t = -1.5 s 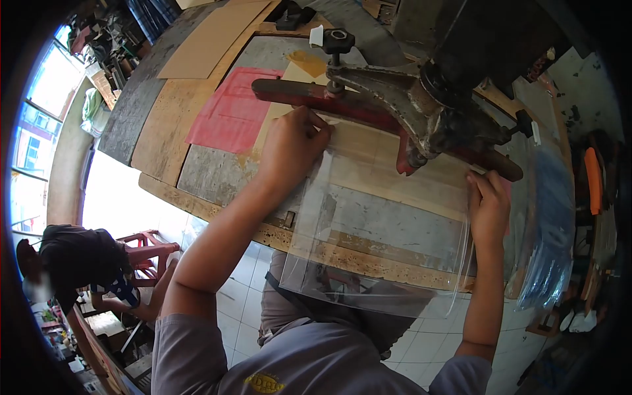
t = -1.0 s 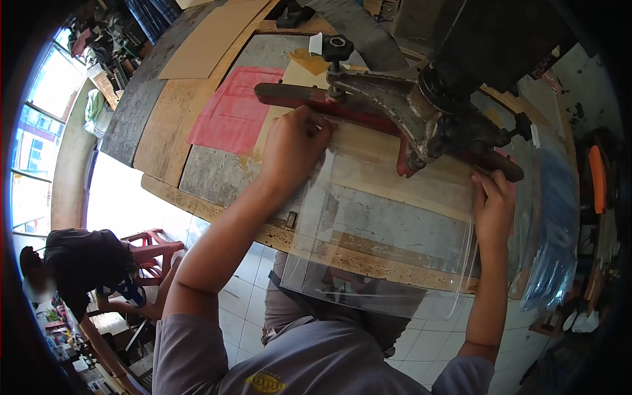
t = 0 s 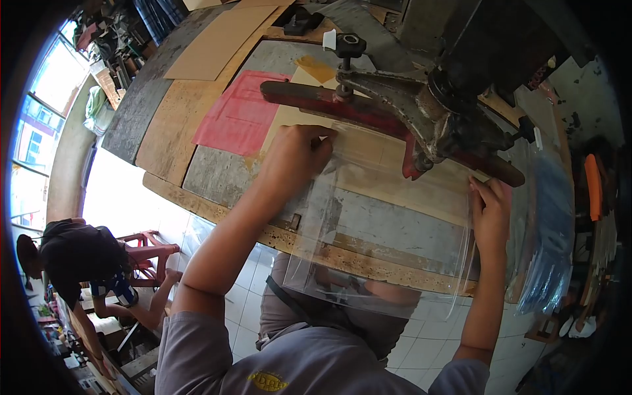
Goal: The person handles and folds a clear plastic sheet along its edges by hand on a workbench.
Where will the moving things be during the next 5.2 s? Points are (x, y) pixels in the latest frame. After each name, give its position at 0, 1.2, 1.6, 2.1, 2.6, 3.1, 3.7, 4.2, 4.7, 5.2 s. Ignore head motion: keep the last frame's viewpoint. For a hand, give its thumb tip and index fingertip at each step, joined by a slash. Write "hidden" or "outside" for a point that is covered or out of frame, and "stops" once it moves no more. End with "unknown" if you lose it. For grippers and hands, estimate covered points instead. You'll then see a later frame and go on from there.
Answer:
clear plastic sheet: (385, 227) (391, 222) (392, 221) (394, 216) (390, 221) stops
left hand: (326, 141)/(330, 130) (329, 142)/(329, 133) (329, 143)/(331, 133) (326, 150)/(330, 139) (271, 240)/(267, 217) (282, 241)/(262, 226) (288, 231)/(262, 228) stops
right hand: (476, 189)/(474, 176) (477, 194)/(475, 182) (476, 193)/(476, 183) (481, 210)/(480, 202) (481, 295)/(492, 275) (462, 302)/(482, 285) stops

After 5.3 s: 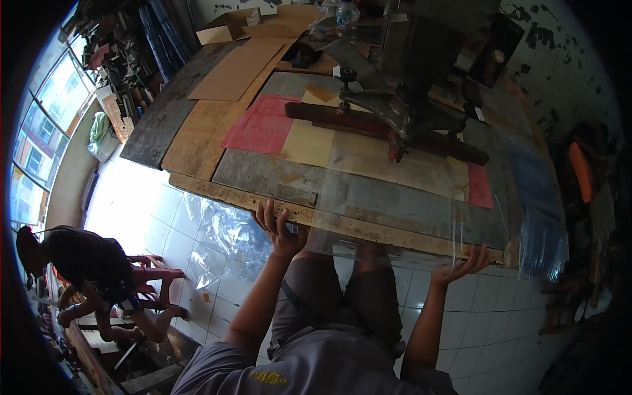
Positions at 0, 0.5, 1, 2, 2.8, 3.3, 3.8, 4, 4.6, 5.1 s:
clear plastic sheet: (386, 203) (386, 203) (386, 203) (386, 203) (386, 203) (392, 197) (391, 209) (398, 226) (383, 213) (388, 215)
left hand: (301, 218)/(285, 210) (304, 216)/(285, 211) (303, 217)/(285, 210) (303, 216)/(285, 210) (301, 223)/(287, 210) (298, 226)/(285, 210) (283, 224)/(277, 209) (303, 205)/(295, 185) (317, 177)/(313, 163) (318, 180)/(320, 163)
right hand: (461, 262)/(474, 244) (461, 263)/(474, 244) (461, 263)/(474, 244) (462, 263)/(474, 244) (467, 262)/(478, 245) (467, 193)/(463, 193) (468, 211)/(467, 213) (475, 225)/(474, 223) (459, 221)/(461, 218) (468, 216)/(468, 214)

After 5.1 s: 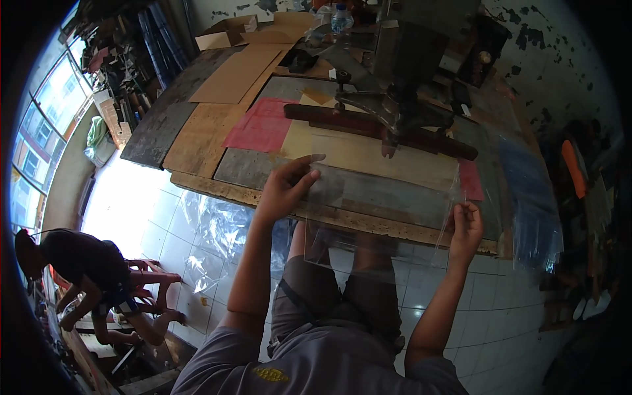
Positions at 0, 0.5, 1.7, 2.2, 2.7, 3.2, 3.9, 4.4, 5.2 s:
left hand: (316, 173)/(318, 158) (317, 174)/(314, 162) (315, 171)/(315, 157) (317, 172)/(318, 154) (317, 182)/(321, 157) (314, 187)/(319, 151) (315, 187)/(312, 142) stops
right hand: (460, 206)/(459, 204) (458, 205)/(458, 202) (460, 207)/(457, 210) (461, 206)/(459, 208) (455, 206)/(457, 195) (453, 208)/(462, 189) (451, 211)/(461, 193) (450, 210)/(457, 196) (449, 209)/(454, 196)

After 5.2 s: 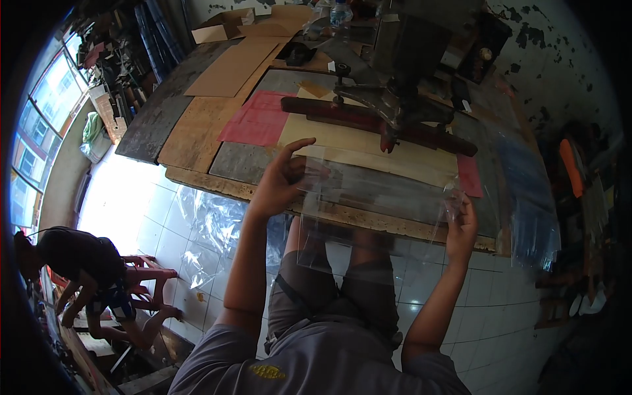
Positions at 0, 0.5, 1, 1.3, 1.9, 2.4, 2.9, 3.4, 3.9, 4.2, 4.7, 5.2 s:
left hand: (310, 185)/(312, 139) (313, 188)/(312, 139) (314, 183)/(309, 137) (315, 177)/(315, 162) (314, 180)/(313, 137) (311, 172)/(312, 154) (305, 161)/(315, 164) (301, 160)/(309, 165) (301, 162)/(309, 164) (301, 164)/(310, 162) (298, 168)/(312, 159) (304, 171)/(315, 160)

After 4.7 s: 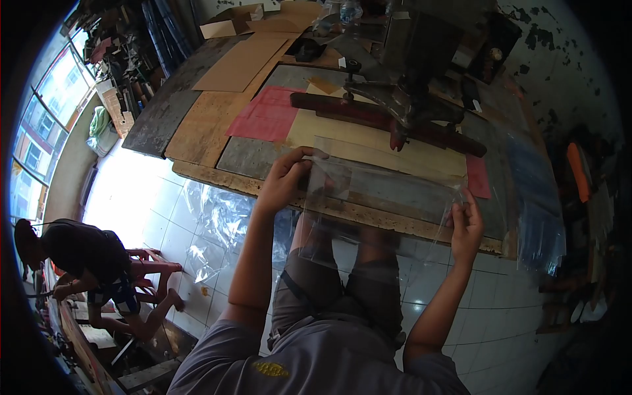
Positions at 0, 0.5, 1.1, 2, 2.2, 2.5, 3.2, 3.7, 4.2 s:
clear plastic sheet: (381, 208) (382, 208) (381, 208) (381, 207) (381, 208) (381, 210) (380, 211) (393, 211) (393, 200)
left hand: (307, 164)/(321, 156) (313, 167)/(324, 157) (314, 164)/(325, 158) (317, 163)/(326, 155) (321, 168)/(325, 155) (325, 174)/(325, 154) (326, 172)/(325, 156) (295, 178)/(295, 177) (321, 250)/(318, 244)
right hand: (455, 204)/(462, 188) (455, 205)/(462, 187) (455, 205)/(462, 187) (454, 205)/(462, 187) (455, 204)/(462, 187) (455, 204)/(462, 187) (454, 205)/(462, 187) (438, 293)/(449, 275) (388, 296)/(412, 278)

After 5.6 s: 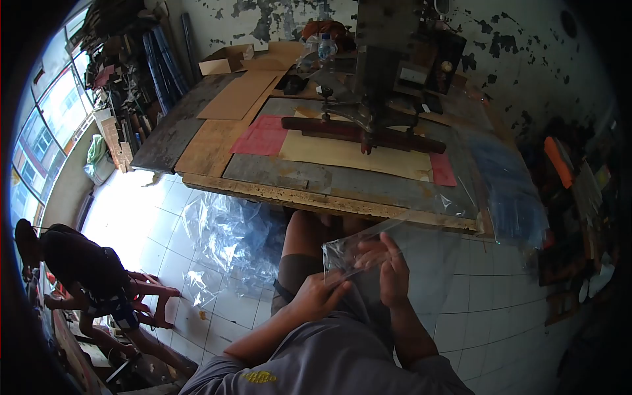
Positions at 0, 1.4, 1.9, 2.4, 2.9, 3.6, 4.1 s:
clear plastic sheet: (395, 265) (479, 210) (452, 206) (435, 201) (433, 206) (426, 207) (425, 200)
left hand: (346, 285)/(344, 283) (454, 151)/(470, 143) (413, 148)/(436, 151) (407, 159)/(425, 149) (428, 171)/(427, 145) (424, 179)/(424, 150) (392, 133)/(421, 135)
right hand: (384, 269)/(372, 238) (482, 209)/(451, 161) (393, 195)/(399, 166) (392, 200)/(402, 162) (443, 190)/(419, 165) (434, 198)/(424, 171) (460, 191)/(441, 157)

